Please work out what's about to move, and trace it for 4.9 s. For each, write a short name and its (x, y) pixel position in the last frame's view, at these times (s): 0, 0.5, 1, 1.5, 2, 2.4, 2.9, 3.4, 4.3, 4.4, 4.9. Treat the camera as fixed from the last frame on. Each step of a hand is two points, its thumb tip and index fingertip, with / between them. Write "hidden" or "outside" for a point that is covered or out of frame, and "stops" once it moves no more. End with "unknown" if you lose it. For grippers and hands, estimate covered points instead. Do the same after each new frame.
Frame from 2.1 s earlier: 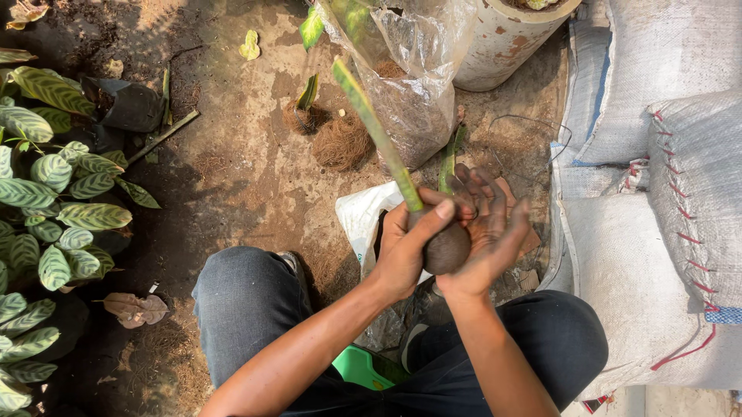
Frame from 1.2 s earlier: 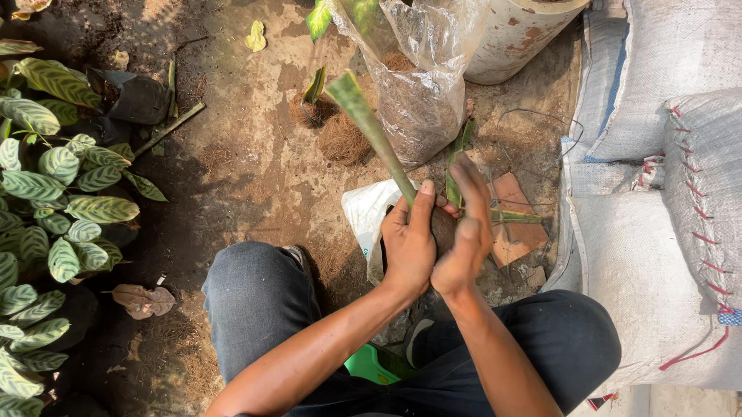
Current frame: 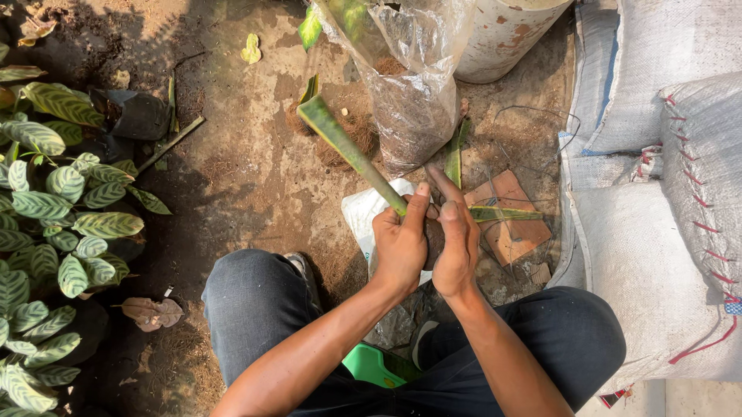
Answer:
snake plant cutting with soil ball: (429, 233) (443, 224) (431, 232) (446, 227) (424, 233) (432, 230) (410, 231) stops
left hand: (421, 186)/(432, 209) (441, 190)/(453, 195) (418, 186)/(433, 208) (440, 194)/(453, 198) (409, 188)/(419, 209) (419, 199)/(432, 207) (401, 193)/(420, 201) (409, 203)/(431, 215) (407, 196)/(424, 203) (411, 197)/(433, 208) (412, 201)/(431, 208)
right hand: (457, 204)/(440, 167) (511, 176)/(460, 165) (467, 212)/(458, 166) (511, 192)/(457, 166) (464, 229)/(456, 164) (485, 195)/(439, 165) (431, 237)/(423, 180) (457, 220)/(433, 177) (425, 226)/(409, 190) (444, 223)/(426, 185) (429, 234)/(420, 194)

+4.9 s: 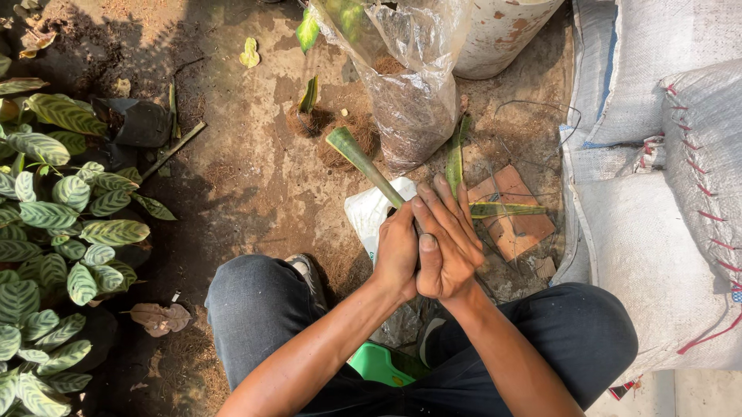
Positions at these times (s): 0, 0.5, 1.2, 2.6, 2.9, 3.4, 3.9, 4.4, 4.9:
snake plant cutting with soil ball: (419, 228) (434, 228) (422, 229) (421, 233) (439, 230) (423, 232) (434, 235) (428, 214) (433, 240)
left hand: (415, 199)/(434, 205) (424, 194)/(443, 212) (418, 206)/(439, 210) (421, 199)/(443, 204) (419, 189)/(445, 185) (412, 198)/(442, 200) (425, 201)/(452, 204) (414, 182)/(433, 184) (432, 195)/(442, 214)
right hand: (434, 231)/(423, 191) (471, 226)/(446, 188) (437, 255)/(433, 207) (434, 243)/(415, 214) (486, 227)/(447, 200) (439, 257)/(429, 205) (517, 253)/(486, 151) (503, 202)/(484, 162) (472, 240)/(461, 168)

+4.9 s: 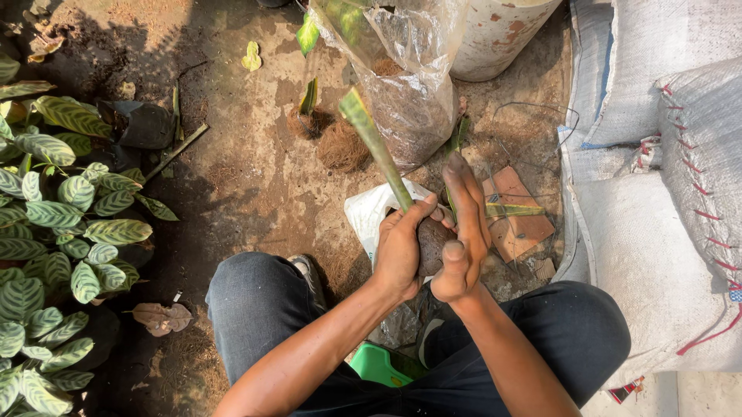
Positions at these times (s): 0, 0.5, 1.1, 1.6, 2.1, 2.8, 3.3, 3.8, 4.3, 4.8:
snake plant cutting with soil ball: (430, 239) (414, 224) (419, 205) (399, 210) (402, 211) (416, 213) (428, 219) (444, 246) (444, 248) (474, 258)
left hand: (430, 195)/(440, 214) (412, 179)/(419, 197) (391, 168)/(420, 170) (386, 170)/(398, 179) (392, 172)/(400, 177) (417, 178)/(434, 178) (414, 177)/(432, 191) (471, 220)/(456, 246) (435, 205)/(446, 232) (507, 246)/(489, 254)
right hand: (467, 237)/(457, 167) (532, 185)/(467, 153) (450, 228)/(458, 186) (410, 262)/(445, 195) (405, 273)/(444, 195) (402, 249)/(433, 186) (490, 200)/(437, 192) (480, 201)/(428, 192) (479, 207)/(434, 182) (507, 221)/(450, 212)

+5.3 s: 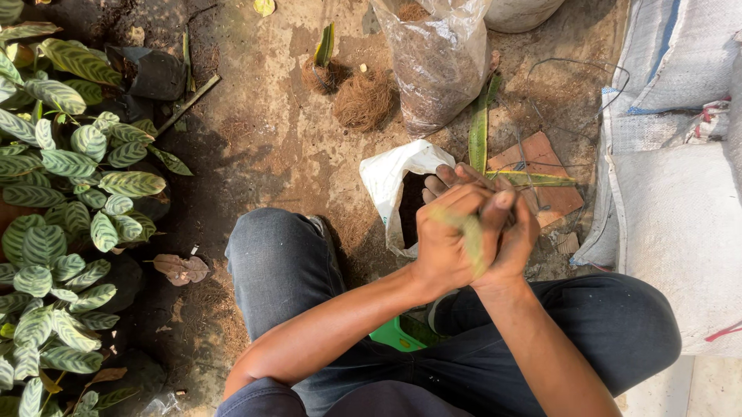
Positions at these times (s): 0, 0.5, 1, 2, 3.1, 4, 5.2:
snake plant cutting with soil ball: (478, 232) (493, 243) (511, 266) (538, 301) (499, 273) (466, 217) (449, 180)
left hand: (500, 196)/(497, 204) (522, 248)/(522, 227) (551, 243)/(548, 241) (603, 272)/(570, 279) (515, 258)/(526, 268) (457, 163)/(472, 186) (442, 135)/(471, 145)
right hand: (517, 182)/(461, 167) (543, 208)/(489, 191) (561, 218)/(506, 184) (606, 254)/(546, 202) (623, 275)/(552, 201) (599, 222)/(557, 141) (445, 238)/(498, 170)

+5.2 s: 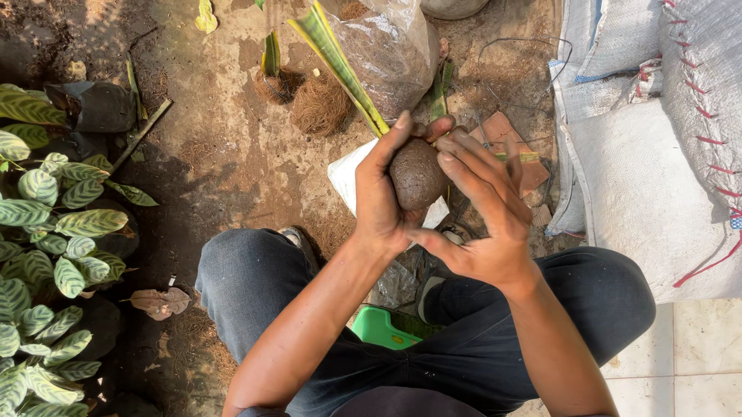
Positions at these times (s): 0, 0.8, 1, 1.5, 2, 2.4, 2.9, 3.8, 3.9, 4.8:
snake plant cutting with soil ball: (414, 169) (414, 171) (413, 170) (433, 167) (417, 163) (436, 162) (428, 164) (417, 169) (419, 170) (401, 166)
left hand: (399, 126)/(429, 132) (402, 131)/(423, 138) (398, 134)/(423, 135) (417, 125)/(439, 105) (430, 129)/(432, 119) (425, 112)/(439, 119) (414, 120)/(443, 114) (404, 125)/(429, 119) (406, 126)/(431, 124) (387, 119)/(409, 117)
right hand: (416, 226)/(455, 152) (419, 245)/(458, 159) (404, 242)/(442, 157) (420, 208)/(463, 151) (416, 253)/(458, 159) (444, 173)/(436, 164) (446, 193)/(451, 171) (436, 191)/(434, 159) (437, 196)/(435, 163) (423, 204)/(434, 191)

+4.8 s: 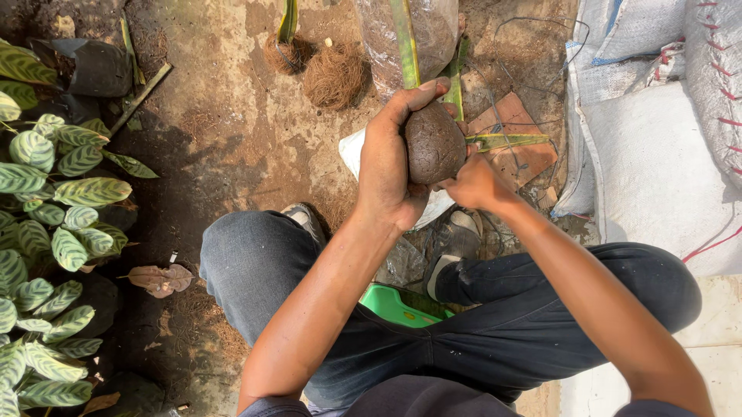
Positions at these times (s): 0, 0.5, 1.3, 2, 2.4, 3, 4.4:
snake plant cutting with soil ball: (431, 139) (432, 147) (435, 160) (440, 159) (441, 162) (441, 164) (445, 169)
thin black string: (487, 220) (483, 208) (470, 183) (469, 191) (468, 201) (473, 202) (488, 216)
left hand: (423, 90)/(442, 89) (430, 104)/(446, 98) (444, 154)/(443, 123) (468, 194)/(456, 126) (465, 199)/(462, 131) (466, 205)/(463, 137) (473, 216)/(469, 139)
right hand: (432, 184)/(444, 171) (490, 175)/(487, 160) (470, 185)/(485, 169) (466, 202)/(482, 185) (468, 212)/(482, 184) (480, 207)/(488, 188) (508, 224)/(513, 209)

